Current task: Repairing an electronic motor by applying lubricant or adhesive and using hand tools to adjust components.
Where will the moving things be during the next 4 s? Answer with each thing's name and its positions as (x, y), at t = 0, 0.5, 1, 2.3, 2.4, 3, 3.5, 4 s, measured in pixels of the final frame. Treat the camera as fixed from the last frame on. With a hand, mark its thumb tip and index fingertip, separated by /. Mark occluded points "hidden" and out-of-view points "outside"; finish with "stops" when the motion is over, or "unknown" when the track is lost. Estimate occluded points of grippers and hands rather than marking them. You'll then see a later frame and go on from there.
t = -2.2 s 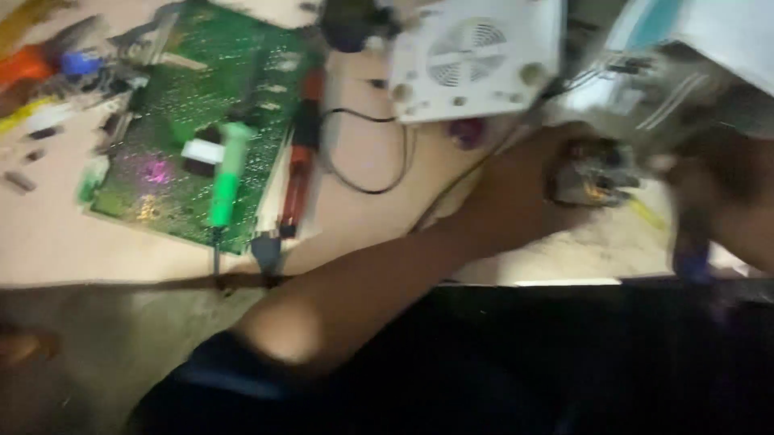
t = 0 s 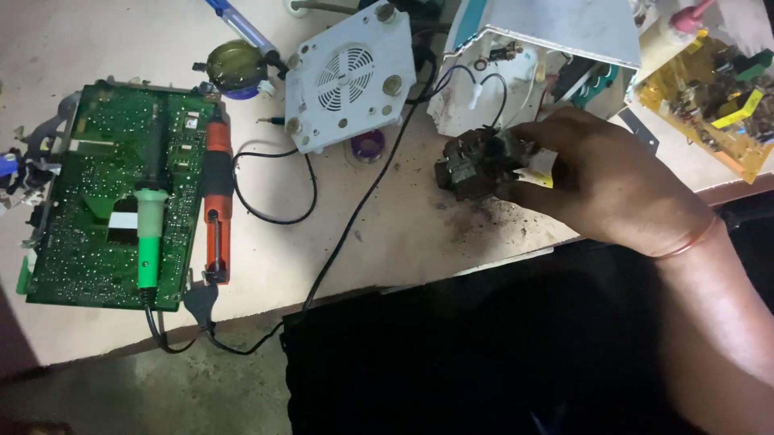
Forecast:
small metal electric motor: (481, 163) (474, 159) (461, 160) (452, 146) (455, 147) (470, 172) (505, 163) (507, 166)
orange-handled needle-nose pliers: hidden (270, 189) (502, 145) (604, 199) (628, 185) (615, 162) (606, 160) (589, 165)
right hand: (503, 196)/(509, 134) (492, 193)/(504, 126) (468, 204)/(473, 137) (604, 190)/(569, 162) (628, 182)/(598, 150) (585, 197)/(594, 173) (633, 176)/(613, 112) (570, 166)/(586, 122)

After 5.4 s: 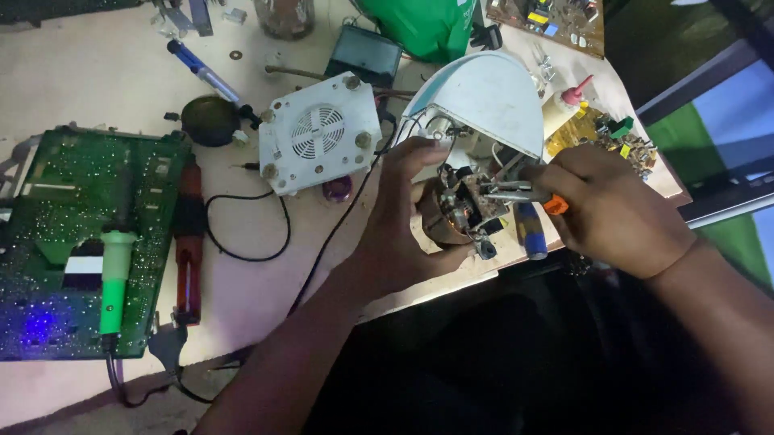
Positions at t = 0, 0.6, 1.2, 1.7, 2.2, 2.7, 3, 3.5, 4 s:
small metal electric motor: (461, 208) (464, 206) (462, 197) (456, 188) (465, 192) (463, 186) (470, 192) (467, 192) (462, 186)
left hand: (472, 248)/(444, 159) (474, 251)/(450, 183) (476, 239)/(443, 178) (473, 219)/(426, 168) (472, 244)/(452, 170) (482, 215)/(433, 167) (486, 241)/(450, 166) (484, 239)/(457, 164) (480, 224)/(448, 168)
right hand: (561, 208)/(531, 177) (544, 210)/(537, 190) (551, 213)/(538, 177) (514, 222)/(540, 192) (548, 211)/(545, 171) (528, 223)/(542, 189) (546, 213)/(545, 171) (539, 217)/(533, 175) (528, 212)/(535, 187)

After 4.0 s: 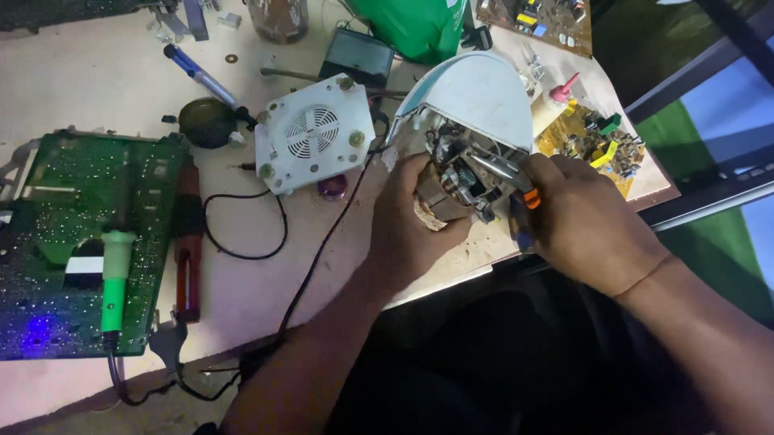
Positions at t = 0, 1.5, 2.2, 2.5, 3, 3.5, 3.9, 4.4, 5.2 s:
orange-handled needle-nose pliers: (522, 187) (522, 176) (524, 177) (529, 173) (533, 173) (533, 176) (535, 177) (555, 167) (480, 214)
left hand: (469, 218)/(436, 164) (472, 218)/(428, 170) (469, 230)/(447, 175) (482, 223)/(440, 162) (474, 214)/(440, 156) (475, 222)/(441, 158) (475, 221)/(444, 158) (474, 218)/(440, 158) (454, 210)/(418, 155)
right hand: (516, 206)/(522, 181) (521, 206)/(514, 157) (529, 197)/(521, 175) (538, 196)/(515, 160) (537, 191)/(523, 166) (548, 199)/(522, 159) (536, 200)/(521, 152) (545, 190)/(536, 141) (430, 254)/(433, 241)

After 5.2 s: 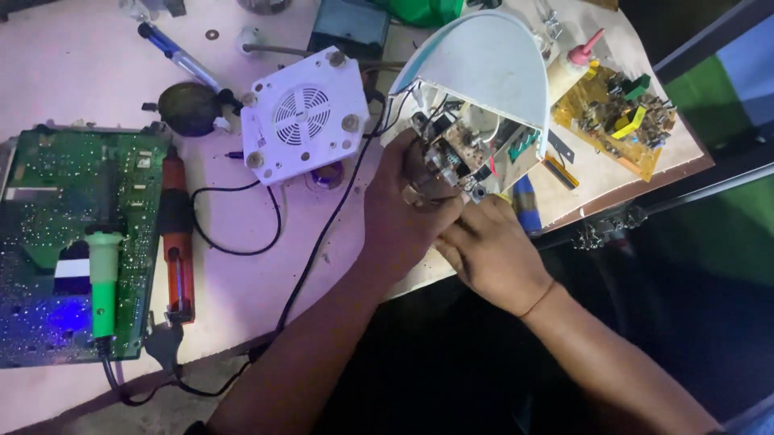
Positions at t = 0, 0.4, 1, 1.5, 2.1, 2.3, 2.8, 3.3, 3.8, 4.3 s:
orange-handled needle-nose pliers: (485, 202) (453, 222) stops
white squeeze bottle with pink nozzle: (566, 71) (566, 71) (623, 83) (584, 154) (577, 151) (577, 150) (578, 147) (642, 126) (589, 64) (571, 63)
right hand: (434, 244)/(437, 229) (603, 111)/(628, 87) (614, 95)/(649, 61) (563, 167)/(600, 114) (554, 168)/(574, 121) (551, 167)/(573, 123) (559, 165)/(574, 113) (592, 151)/(655, 88) (589, 68)/(609, 42) (553, 72)/(577, 47)

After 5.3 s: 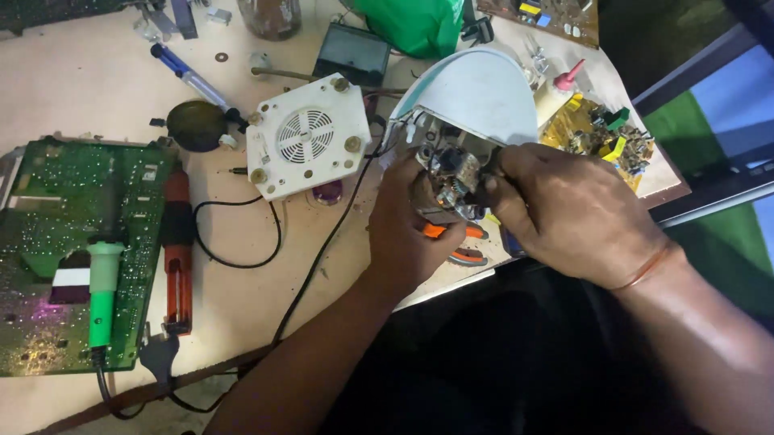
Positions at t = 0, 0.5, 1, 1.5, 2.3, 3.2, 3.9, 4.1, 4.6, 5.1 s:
orange-handled needle-nose pliers: (450, 242) (450, 242) (450, 242) (450, 242) (434, 236) (542, 209) (526, 201) (524, 208) (521, 215) (513, 217)
right hand: (492, 184)/(517, 191) (493, 182)/(516, 198) (491, 181)/(501, 194) (499, 232)/(505, 227) (429, 267)/(448, 243) (564, 228)/(553, 170) (534, 222)/(542, 164) (521, 224)/(538, 170) (517, 238)/(516, 176) (512, 247)/(519, 174)

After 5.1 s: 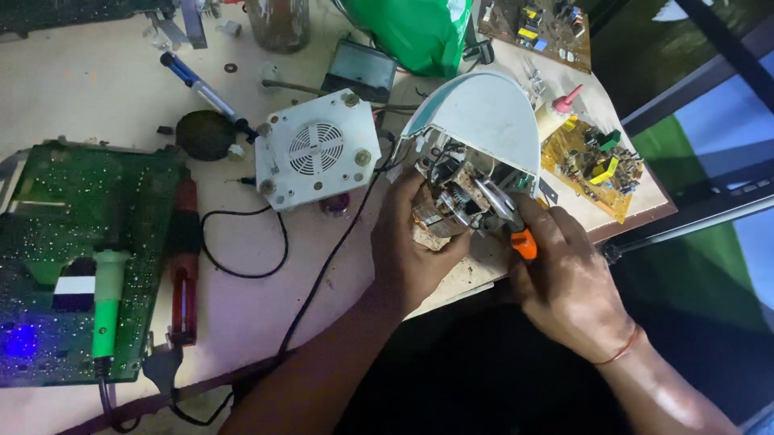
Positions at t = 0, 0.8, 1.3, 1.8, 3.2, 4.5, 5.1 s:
small metal electric motor: (449, 201) (448, 201) (451, 200) (451, 200) (452, 197) (471, 211) (465, 203)
orange-handled needle-nose pliers: (518, 232) (518, 232) (520, 230) (527, 232) (524, 226) (541, 237) (539, 224)
left hand: (461, 227)/(424, 177) (463, 222)/(424, 179) (469, 225)/(424, 177) (466, 231)/(427, 181) (469, 224)/(427, 173) (475, 237)/(472, 186) (432, 224)/(441, 164)
right hand: (516, 261)/(524, 192) (519, 262)/(523, 195) (516, 256)/(525, 194) (523, 260)/(527, 199) (514, 253)/(511, 202) (478, 257)/(525, 216) (469, 239)/(524, 209)

